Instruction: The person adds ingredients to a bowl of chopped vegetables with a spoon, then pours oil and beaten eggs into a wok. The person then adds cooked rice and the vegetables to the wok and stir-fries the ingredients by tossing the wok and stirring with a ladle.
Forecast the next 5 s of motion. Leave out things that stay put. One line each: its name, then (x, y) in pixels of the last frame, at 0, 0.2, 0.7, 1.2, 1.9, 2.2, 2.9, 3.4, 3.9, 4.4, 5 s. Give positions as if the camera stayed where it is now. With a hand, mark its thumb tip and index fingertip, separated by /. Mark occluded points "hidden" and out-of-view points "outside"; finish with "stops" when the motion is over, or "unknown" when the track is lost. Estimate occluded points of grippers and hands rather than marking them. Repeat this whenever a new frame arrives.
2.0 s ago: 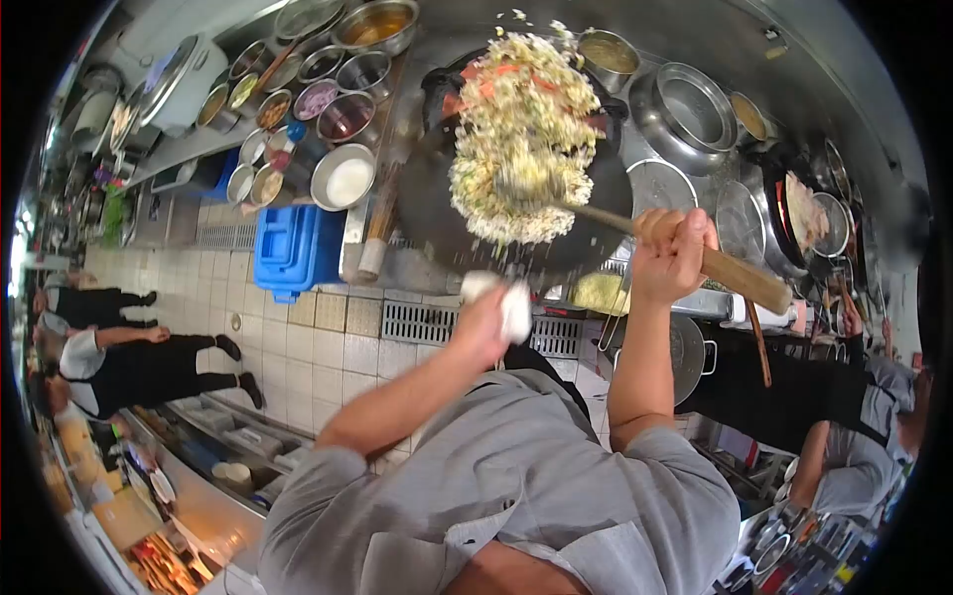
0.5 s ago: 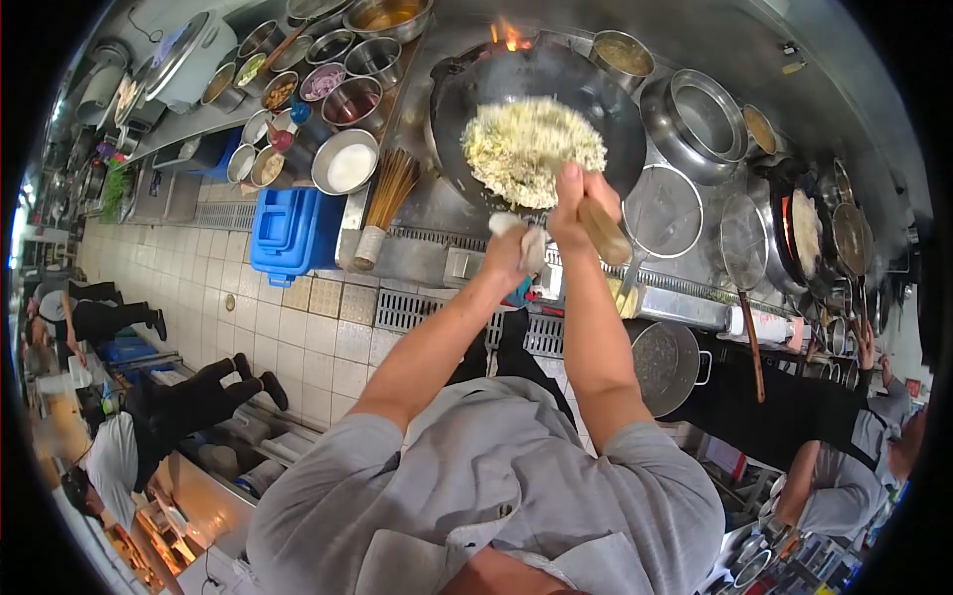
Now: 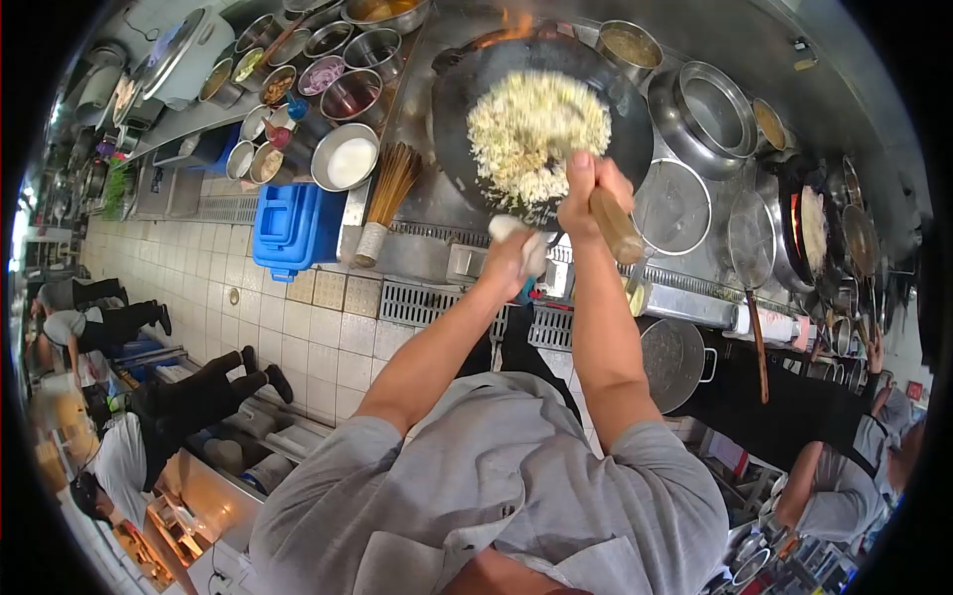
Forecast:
black wok: (542, 131) (527, 196) (524, 165) (521, 112) (523, 112) (523, 113) (532, 116) (529, 178) (533, 187) (539, 172) (544, 130)
metal ladle with wooden handle: (588, 190) (602, 199) (606, 159) (549, 107) (548, 69) (562, 47) (612, 131) (642, 160) (626, 195) (622, 223) (607, 208)
white cloth: (523, 245) (501, 325) (517, 279) (523, 205) (523, 204) (522, 204) (523, 210) (503, 313) (505, 320) (514, 300) (528, 233)
left hand: (529, 231)/(533, 234) (510, 296)/(515, 296) (519, 261)/(527, 261) (527, 192)/(534, 194) (526, 191)/(533, 194) (526, 191)/(532, 194) (529, 196)/(538, 199) (511, 300)/(512, 293) (511, 300)/(513, 292) (519, 278)/(526, 276) (532, 222)/(540, 224)
right hand: (581, 156)/(579, 177) (631, 250)/(627, 266) (613, 202)/(648, 224) (532, 94)/(545, 110) (567, 27)/(575, 49) outside/(585, 19) (676, 109)/(670, 135) (731, 163)/(705, 189) (684, 211)/(664, 239) (665, 242)/(647, 267) (600, 177)/(601, 209)

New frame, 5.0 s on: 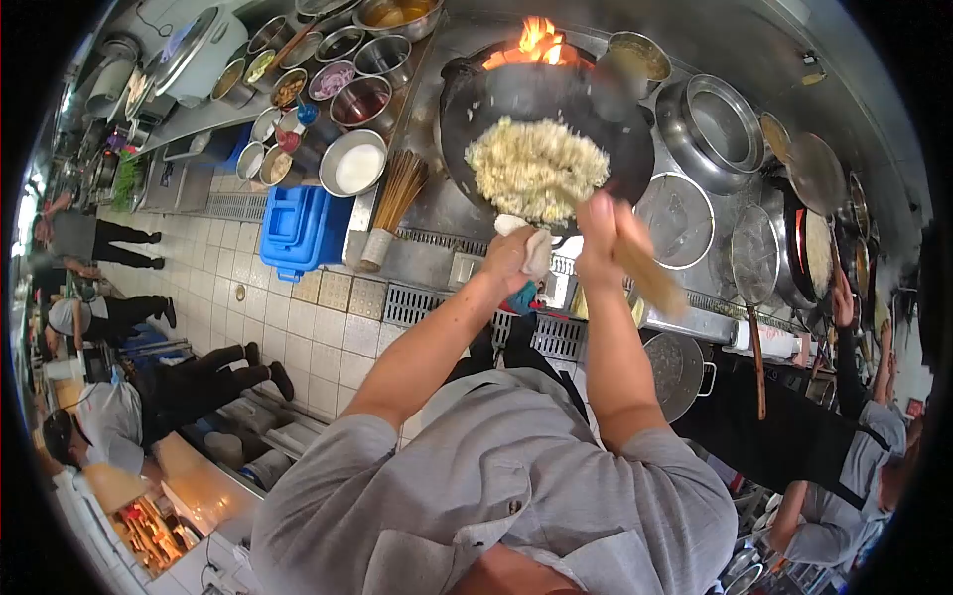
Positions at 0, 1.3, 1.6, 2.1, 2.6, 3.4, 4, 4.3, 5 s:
black wok: (546, 144) (532, 126) (532, 126) (532, 126) (532, 126) (532, 126) (555, 165) (542, 219) (548, 145)
metal ladle with wooden handle: (603, 226) (576, 119) (620, 86) (578, 83) (606, 104) (668, 106) (665, 203) (668, 205) (637, 164)
white cloth: (529, 245) (490, 252) (416, 390) (415, 387) (389, 366) (528, 223) (514, 258) (494, 343) (514, 254)
left hand: (533, 234)/(541, 237) (499, 233)/(499, 237) (425, 388)/(409, 376) (427, 382)/(405, 386) (395, 354)/(384, 358) (514, 187)/(537, 209) (518, 233)/(529, 237) (499, 319)/(508, 311) (518, 241)/(524, 246)
right hand: (597, 196)/(598, 227) (580, 89)/(586, 113) (651, 50)/(644, 68) (592, 45)/(591, 57) (615, 67)/(631, 96) (703, 77)/(704, 95) (745, 166)/(735, 189) (749, 191)/(733, 216) (705, 152)/(682, 175)

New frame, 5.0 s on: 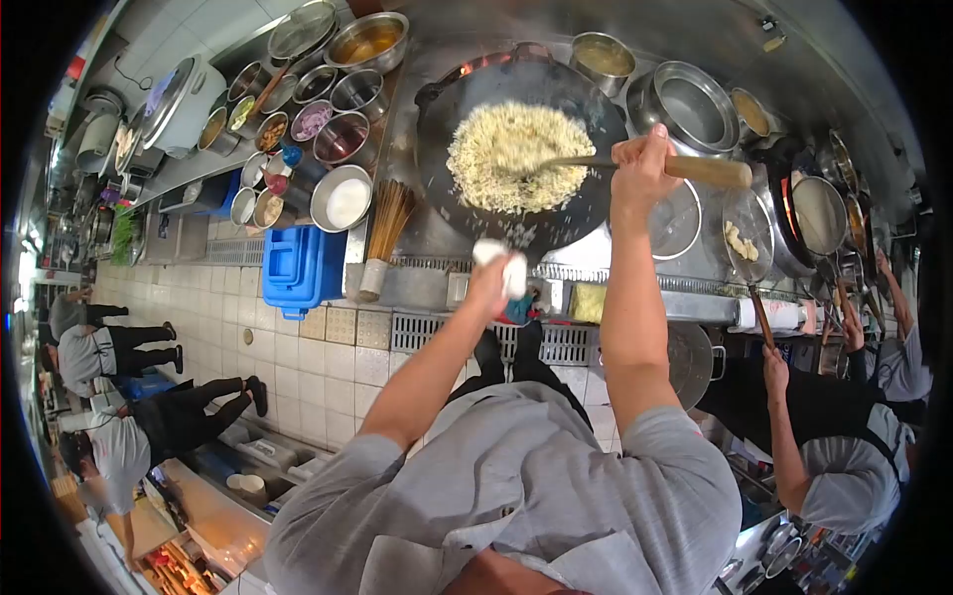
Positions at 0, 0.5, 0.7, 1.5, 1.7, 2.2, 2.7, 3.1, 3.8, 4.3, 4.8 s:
black wok: (521, 156) (519, 160) (514, 200) (510, 192) (517, 177) (516, 134) stops
metal ladle with wooden handle: (603, 161) (597, 153) (620, 212) (592, 154) (589, 227) (572, 205) (555, 193) (580, 205) (549, 194) (535, 156) (606, 214)
white cloth: (505, 266) (505, 278) (504, 328) (499, 319) (510, 282) (500, 237) (406, 303) (408, 291) stops
left hand: (506, 253)/(513, 257) (511, 267)/(514, 268) (503, 303)/(509, 298) (507, 306)/(506, 300) (510, 266)/(520, 267) (499, 213)/(508, 220) (412, 289)/(392, 289) (418, 281)/(396, 279) stops
right hand: (667, 136)/(648, 163) (652, 126)/(637, 153) (691, 198)/(671, 227) (638, 156)/(628, 184) (611, 251)/(610, 233) (575, 236)/(572, 230) (576, 247)/(583, 214) (623, 266)/(599, 251) (564, 215)/(560, 217) (553, 193)/(554, 165) (659, 272)/(643, 236)

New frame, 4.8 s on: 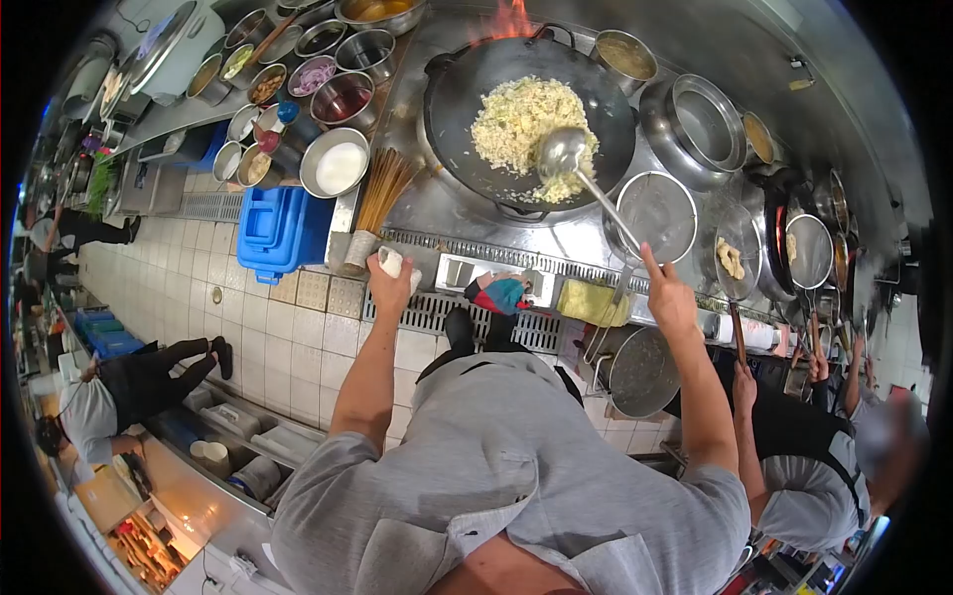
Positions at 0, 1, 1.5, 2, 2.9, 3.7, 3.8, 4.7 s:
black wok: (530, 123) (532, 120) (531, 124) (527, 163) (533, 135) stops
metal ladle with wooden handle: (614, 217) (585, 219) (587, 264) (588, 209) (573, 235) (575, 214) (577, 190) (584, 164)
white cloth: (396, 266) (513, 223) (512, 216) (494, 277) (506, 245) (507, 274) (500, 327) (528, 336)
left hand: (408, 261)/(385, 255) (499, 187)/(521, 207) (516, 195)/(523, 199) (499, 261)/(505, 263) (512, 230)/(516, 232) (515, 258)/(521, 259) (524, 329)/(524, 322) (525, 344)/(534, 329)
right hand: (656, 282)/(647, 246) (618, 280)/(619, 249) (591, 331)/(592, 311) (598, 265)/(604, 245) (590, 291)/(596, 265) (607, 250)/(583, 239) (593, 224)/(585, 217) (600, 220)/(608, 191)

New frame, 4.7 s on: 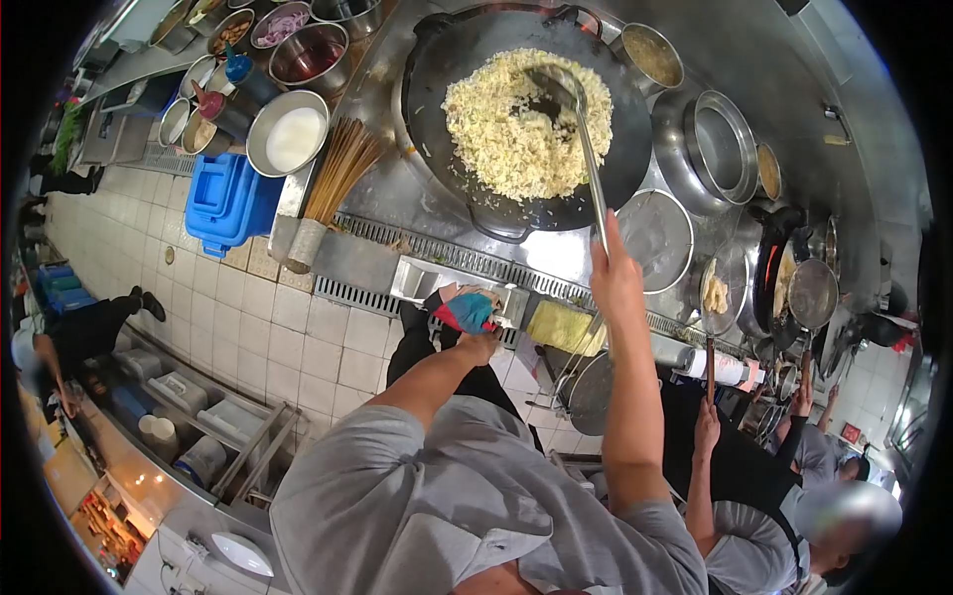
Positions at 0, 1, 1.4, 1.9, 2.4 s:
metal ladle with wooden handle: (593, 178) (636, 174) (539, 221) (631, 196) (605, 170)
white cloth: (488, 344) (498, 347) (429, 368) (496, 240) (494, 231)
left hand: (484, 352)/(496, 336) (490, 355)/(501, 332) (449, 378)/(443, 366) (490, 197)/(509, 222) (508, 197)/(509, 213)
right hand: (599, 251)/(615, 217) (628, 224)/(647, 201) (573, 299)/(574, 261) (656, 273)/(657, 233) (642, 242)/(635, 201)

